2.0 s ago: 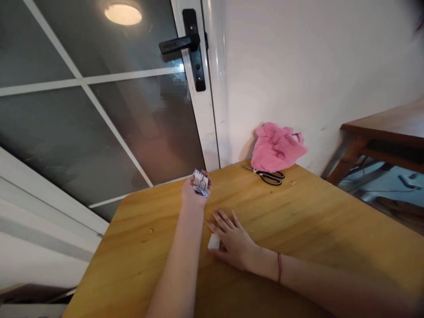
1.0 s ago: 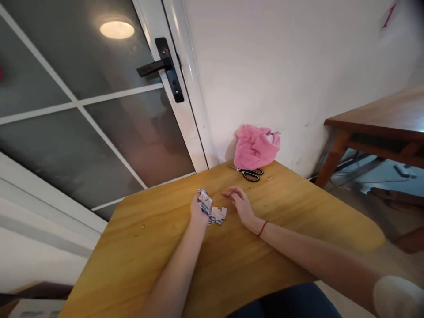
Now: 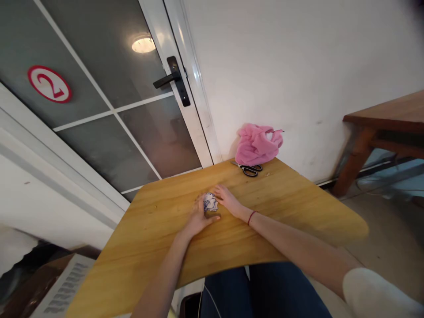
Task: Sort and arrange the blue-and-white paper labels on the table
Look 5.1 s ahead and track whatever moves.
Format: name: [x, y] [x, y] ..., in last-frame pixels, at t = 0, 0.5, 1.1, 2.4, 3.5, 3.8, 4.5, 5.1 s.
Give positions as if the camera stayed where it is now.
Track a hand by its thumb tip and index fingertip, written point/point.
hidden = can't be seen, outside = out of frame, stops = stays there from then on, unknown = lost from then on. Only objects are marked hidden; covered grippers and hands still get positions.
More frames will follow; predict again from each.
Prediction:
bunch of blue-and-white paper labels: [211, 203] [214, 204] [218, 212] [211, 219] [217, 210] [215, 208] [223, 213] [204, 198]
right hand: [219, 186]/[214, 188] [228, 181]/[225, 184] [227, 183]/[225, 185] [225, 188]/[223, 186] [221, 193]/[219, 190] [223, 189]/[223, 187] [224, 187]/[223, 190] [215, 189]/[210, 197]

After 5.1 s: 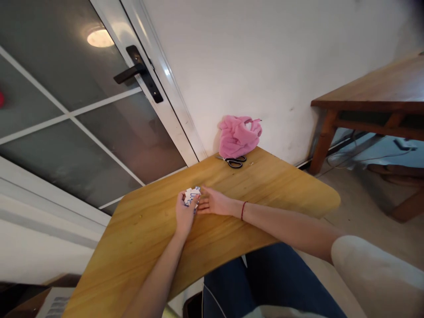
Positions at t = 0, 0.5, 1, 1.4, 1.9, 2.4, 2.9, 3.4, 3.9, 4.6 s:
bunch of blue-and-white paper labels: [191, 197] [207, 202] [205, 200] [205, 204] [208, 208] [204, 205] [207, 185] [186, 164] [185, 160] [185, 157]
left hand: [198, 194]/[192, 193] [211, 201]/[209, 200] [209, 201]/[203, 190] [207, 200]/[206, 199] [209, 201]/[209, 198] [197, 197]/[203, 198] [171, 195]/[180, 192] [154, 197]/[167, 196] [157, 196]/[169, 196] [158, 196]/[170, 195]
right hand: [202, 186]/[198, 195] [207, 192]/[203, 197] [204, 196]/[202, 195] [204, 197]/[204, 197] [202, 199]/[203, 198] [200, 195]/[196, 197] [201, 181]/[202, 189] [179, 168]/[187, 165] [180, 164]/[184, 159] [180, 158]/[187, 153]

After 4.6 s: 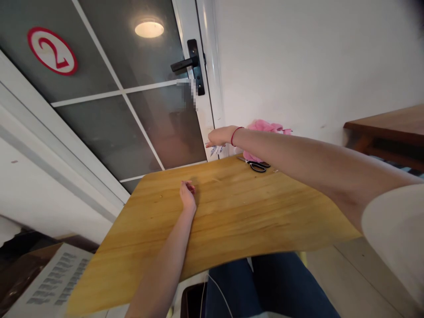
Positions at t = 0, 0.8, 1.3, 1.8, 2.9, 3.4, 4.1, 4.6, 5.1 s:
bunch of blue-and-white paper labels: [216, 149] [218, 187] [222, 190] [222, 190] [234, 189] [236, 192] [228, 203] [229, 214] [235, 212]
left hand: [182, 180]/[191, 183] [183, 182]/[190, 183] [187, 182]/[191, 183] [212, 191]/[206, 184] [232, 193]/[233, 187] [237, 203]/[228, 182] [231, 208]/[225, 193] [232, 215]/[228, 206] [234, 221]/[231, 208]
right hand: [209, 150]/[218, 146] [210, 156]/[216, 152] [202, 149]/[217, 153] [233, 180]/[232, 175] [247, 172]/[242, 173] [238, 183]/[231, 180] [239, 186]/[237, 189] [242, 186]/[240, 187] [242, 194]/[237, 193]

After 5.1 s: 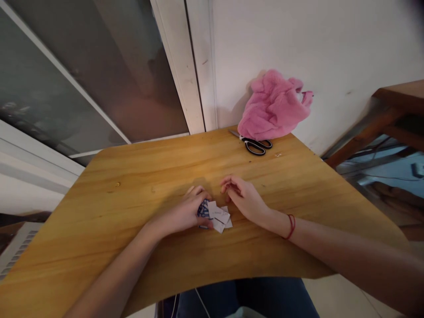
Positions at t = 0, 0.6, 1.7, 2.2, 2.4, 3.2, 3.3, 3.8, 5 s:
bunch of blue-and-white paper labels: [215, 215] [210, 206] [215, 202] [214, 201] [213, 200] [215, 200] [214, 201] [211, 205] [212, 193]
left hand: [214, 224]/[212, 204] [203, 215]/[204, 199] [212, 208]/[212, 193] [214, 219]/[214, 189] [213, 210]/[212, 188] [215, 212]/[213, 195] [214, 212]/[211, 192] [210, 210]/[206, 202] [210, 194]/[210, 194]
right hand: [228, 188]/[222, 186] [222, 217]/[214, 193] [223, 208]/[215, 191] [224, 199]/[217, 188] [223, 197]/[217, 186] [221, 201]/[217, 185] [220, 202]/[217, 185] [217, 207]/[217, 186] [218, 195]/[216, 191]

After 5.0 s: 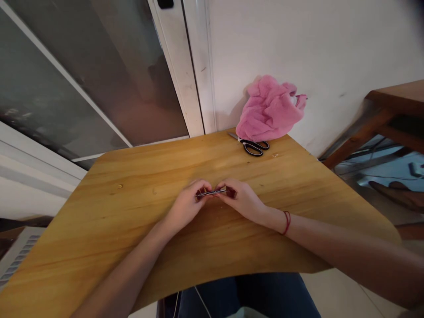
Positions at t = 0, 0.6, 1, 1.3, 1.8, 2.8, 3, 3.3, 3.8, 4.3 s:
bunch of blue-and-white paper labels: [212, 193] [214, 190] [212, 189] [213, 188] [214, 186] [213, 186] [214, 186] [215, 182] [214, 182] [213, 188]
left hand: [209, 194]/[210, 194] [213, 197]/[212, 189] [210, 193]/[209, 186] [211, 193]/[211, 187] [211, 191]/[209, 184] stops
right hand: [217, 194]/[216, 192] [220, 197]/[216, 189] [218, 193]/[215, 186] [219, 191]/[217, 188] [218, 189]/[215, 187] [216, 192]/[212, 183] [218, 191]/[213, 185] [217, 189]/[214, 182] [217, 189]/[212, 178] [216, 192]/[213, 183]

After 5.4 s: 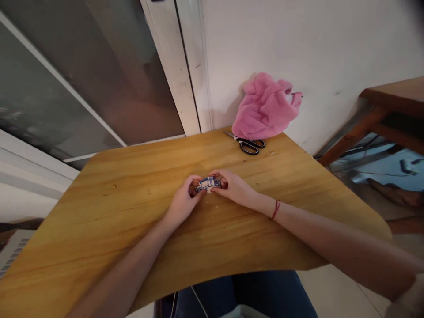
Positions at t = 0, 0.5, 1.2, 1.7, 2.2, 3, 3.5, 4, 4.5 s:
left hand: [205, 189]/[203, 180] [207, 190]/[207, 180] [205, 189]/[204, 176] [203, 190]/[206, 185] [207, 191]/[206, 191] [206, 193]/[205, 188] stops
right hand: [213, 190]/[210, 177] [214, 190]/[208, 179] [213, 186]/[213, 179] [215, 188]/[213, 181] [213, 189]/[214, 185] [212, 193]/[215, 184] [213, 191]/[215, 183] [213, 189]/[212, 185] [213, 188]/[216, 185]

